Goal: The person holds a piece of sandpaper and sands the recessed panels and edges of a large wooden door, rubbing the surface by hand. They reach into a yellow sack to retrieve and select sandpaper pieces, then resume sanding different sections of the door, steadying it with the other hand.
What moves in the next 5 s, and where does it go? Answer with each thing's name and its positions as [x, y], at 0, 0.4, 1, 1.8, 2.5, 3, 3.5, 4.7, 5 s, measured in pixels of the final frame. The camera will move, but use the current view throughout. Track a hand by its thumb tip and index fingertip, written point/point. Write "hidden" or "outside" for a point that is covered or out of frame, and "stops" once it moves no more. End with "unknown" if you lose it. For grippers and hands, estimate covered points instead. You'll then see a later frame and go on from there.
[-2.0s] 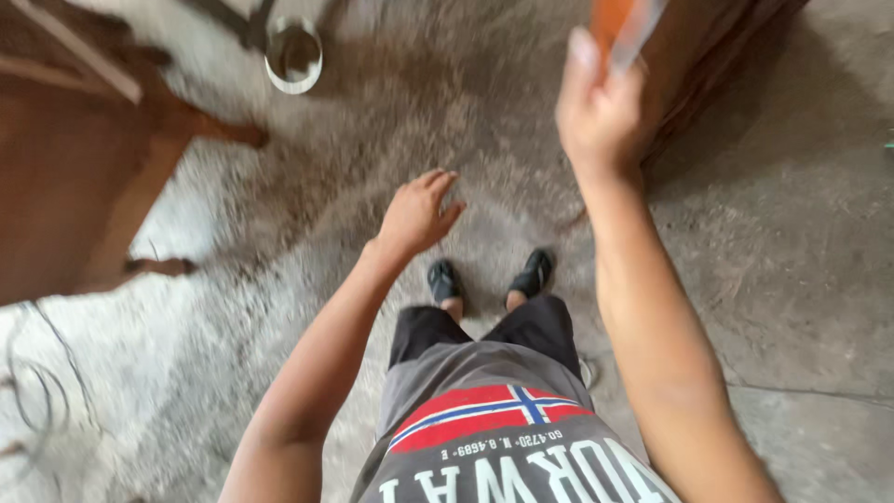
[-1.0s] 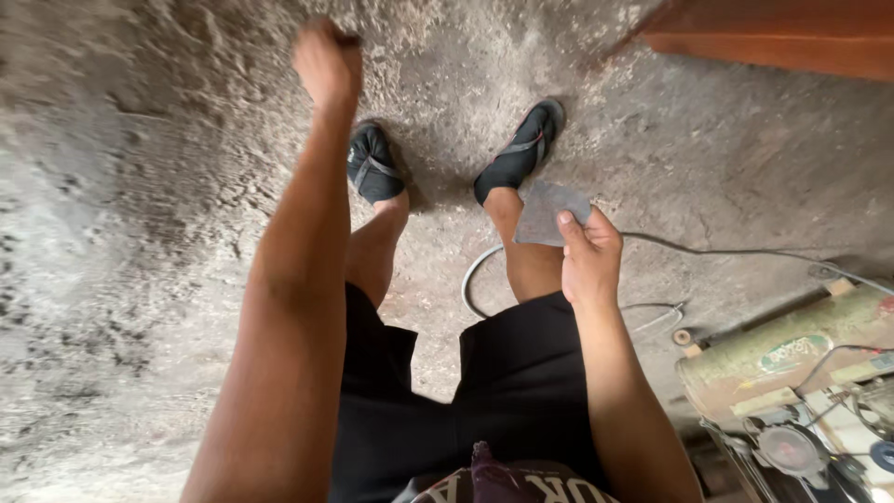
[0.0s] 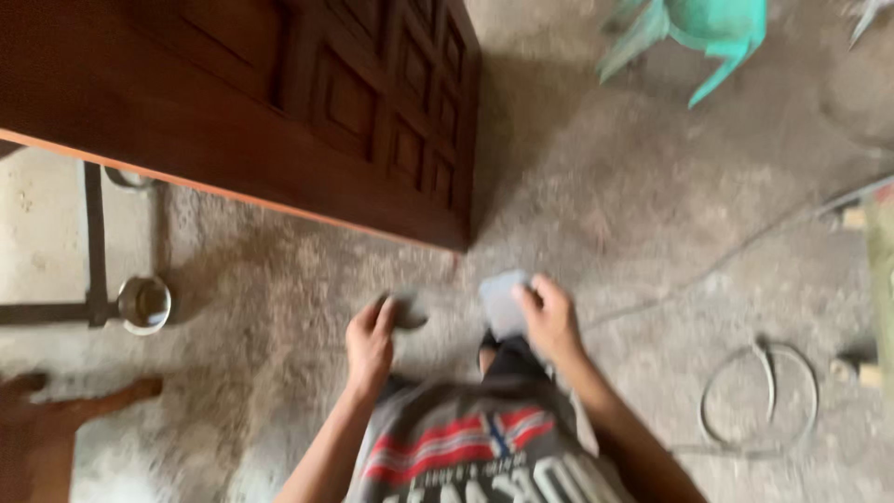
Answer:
light gray sandpaper piece: [504, 302] [594, 261] [503, 198] [645, 4] outside outside hidden hidden hidden
curled gray sandpaper piece: [405, 310] [496, 267] [470, 217] [630, 12] hidden hidden hidden hidden hidden
left hand: [391, 307]/[401, 306] [484, 266]/[486, 271] [462, 208]/[473, 220] [617, 18]/[614, 17] outside outside outside outside outside
right hand: [520, 291]/[532, 301] [600, 266]/[603, 256] [512, 198]/[529, 198] [647, 10]/[648, 3] outside outside outside outside outside

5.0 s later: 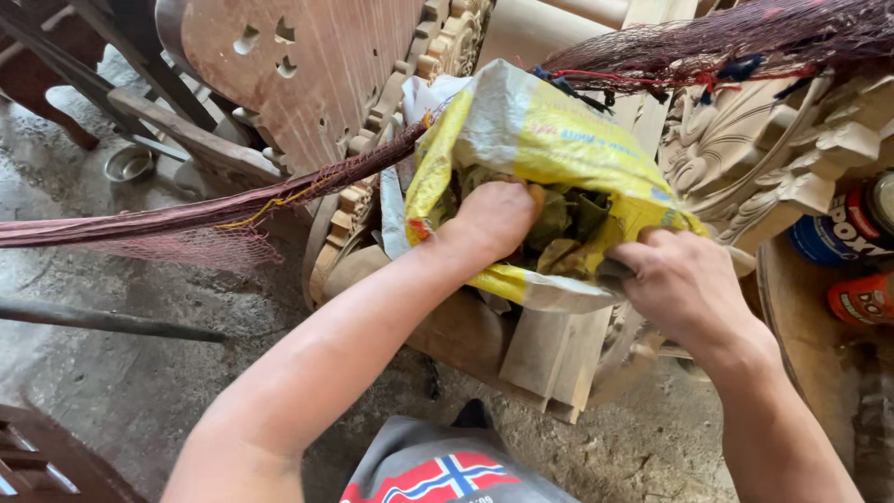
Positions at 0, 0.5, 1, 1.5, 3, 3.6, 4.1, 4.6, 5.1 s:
yellow woven sack: [545, 189] [549, 187] [546, 192] [546, 192] [546, 173] [568, 174] [559, 175] [545, 186] [543, 176]
stained brown sandpaper piece: hidden [499, 171] [517, 191] [554, 170] hidden hidden [654, 146] [638, 168] hidden
left hand: [519, 207]/[528, 194] [499, 199]/[483, 199] [503, 168]/[505, 174] [513, 191]/[522, 178] [482, 157]/[505, 84] [483, 176]/[525, 101] [522, 222]/[542, 189] [526, 247]/[564, 218] [503, 110]/[506, 99]
right hand: [623, 270]/[617, 254] [594, 261]/[619, 232] [532, 166]/[527, 167] [587, 147]/[573, 161] [536, 182]/[531, 174] [617, 175]/[612, 163] [650, 157]/[654, 122] [661, 185]/[661, 170] [646, 188]/[640, 172]

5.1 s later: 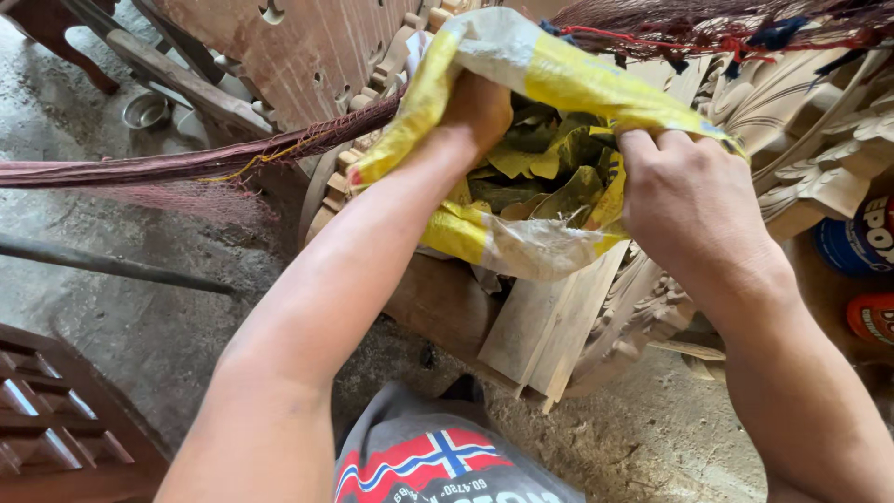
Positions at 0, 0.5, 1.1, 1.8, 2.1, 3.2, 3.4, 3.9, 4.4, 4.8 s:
yellow woven sack: [538, 147] [533, 160] [547, 147] [548, 177] [515, 188] [488, 192] [516, 199] [518, 203] [515, 195] [509, 191]
dark gray sandpaper piece: hidden [491, 175] [540, 164] [480, 145] hidden hidden hidden hidden hidden hidden
left hand: [505, 70]/[510, 57] [485, 143]/[502, 121] [512, 132]/[493, 137] [527, 228]/[556, 211] [488, 126]/[494, 112] [479, 237]/[486, 219] [511, 235]/[553, 229] [520, 251]/[551, 234] [494, 248]/[553, 217] [502, 153]/[509, 143]
right hand: [643, 166]/[638, 147] [633, 163]/[621, 134] [542, 157]/[549, 145] [586, 355]/[573, 330] [589, 375]/[573, 348] [586, 370]/[571, 350] [581, 359]/[575, 350] [579, 358]/[571, 353] [568, 326]/[572, 306] [574, 338]/[593, 342]

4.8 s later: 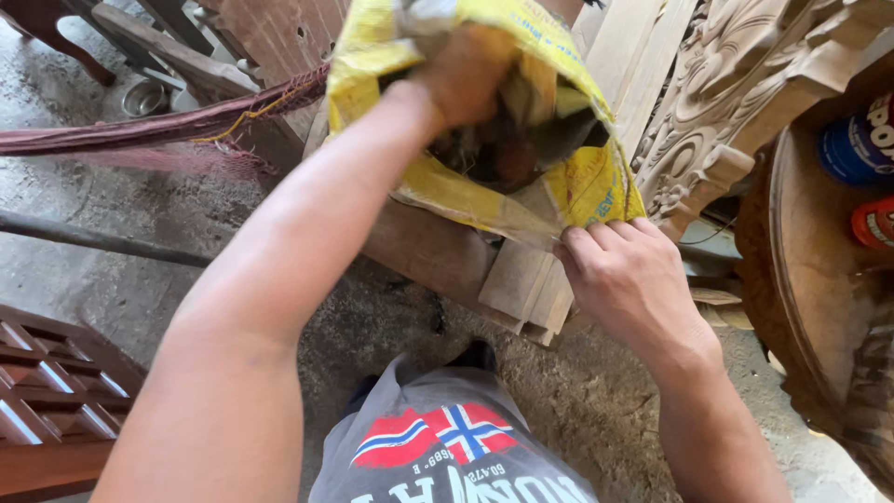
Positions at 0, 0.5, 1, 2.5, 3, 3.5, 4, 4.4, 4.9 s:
yellow woven sack: [489, 119] [474, 102] [478, 85] [481, 83] [476, 85] [476, 85] [504, 93] [526, 78] [525, 76]
worn gray sandpaper piece: hidden hidden [537, 92] [364, 58] [504, 69] [426, 3] hidden hidden hidden
left hand: [484, 90]/[491, 79] [491, 61]/[490, 26] [467, 61]/[467, 39] [378, 61]/[367, 29] [495, 59]/[501, 64] outside/[434, 8] [405, 253]/[445, 181] [397, 255]/[400, 242] [411, 271]/[407, 274]
right hand: [558, 249]/[576, 251] [506, 148]/[543, 145] [553, 84]/[549, 79] [572, 44]/[569, 68] [539, 61]/[546, 40] [592, 33]/[606, 55] [518, 138]/[489, 103] [578, 135]/[557, 106] [471, 176]/[473, 170]

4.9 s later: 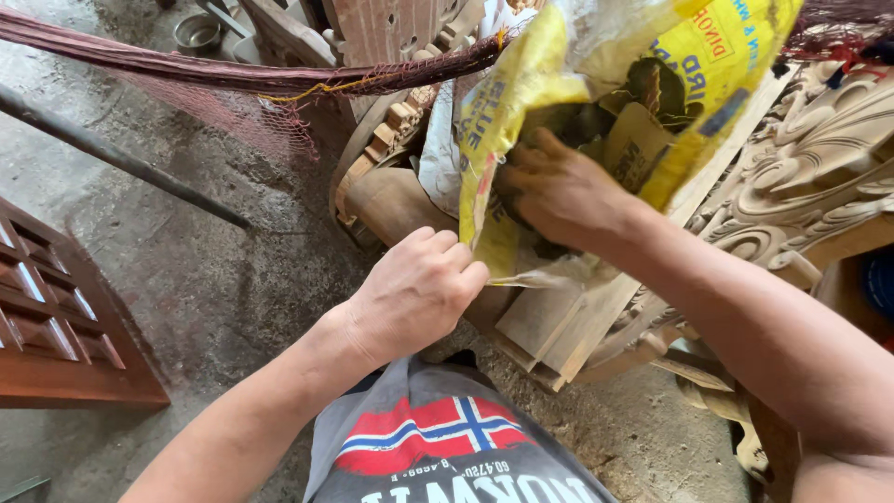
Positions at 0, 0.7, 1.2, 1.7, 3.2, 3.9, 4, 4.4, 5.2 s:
yellow woven sack: [615, 133] [618, 130] [641, 143] [622, 147] [467, 146] stops
worn gray sandpaper piece: hidden hidden hidden hidden [97, 382] outside outside outside outside
dark olive sandpaper sheet: hidden hidden hidden [680, 141] [271, 316] outside outside outside outside
left hand: [463, 290]/[459, 292] [462, 289]/[459, 290] [473, 290]/[471, 289] [456, 289]/[456, 288] [171, 348]/[188, 350] outside outside outside outside
right hand: [536, 212]/[537, 206] [571, 196]/[545, 174] [701, 154]/[694, 132] [671, 124]/[713, 124] [303, 347]/[249, 346] [132, 499]/outside [115, 465]/[126, 495] outside outside

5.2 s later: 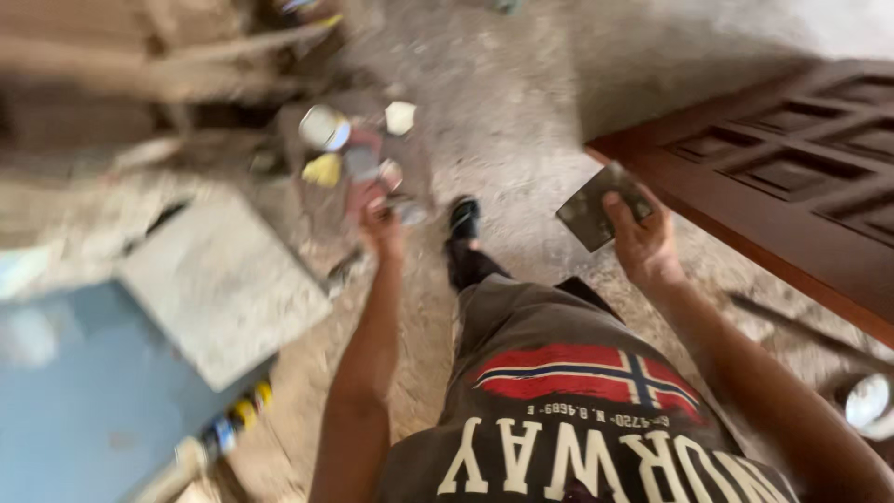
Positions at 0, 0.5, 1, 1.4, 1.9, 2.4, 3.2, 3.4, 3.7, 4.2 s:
worn gray sandpaper piece: [405, 210] [472, 125] hidden hidden hidden hidden hidden hidden hidden hidden
dark olive sandpaper sheet: [601, 210] [669, 235] outside outside outside outside outside outside outside outside
left hand: [396, 192]/[378, 179] [651, 234]/[664, 208] outside outside outside outside outside outside outside outside
right hand: [607, 203]/[603, 198] [690, 254]/[700, 239] outside outside outside outside outside outside outside outside

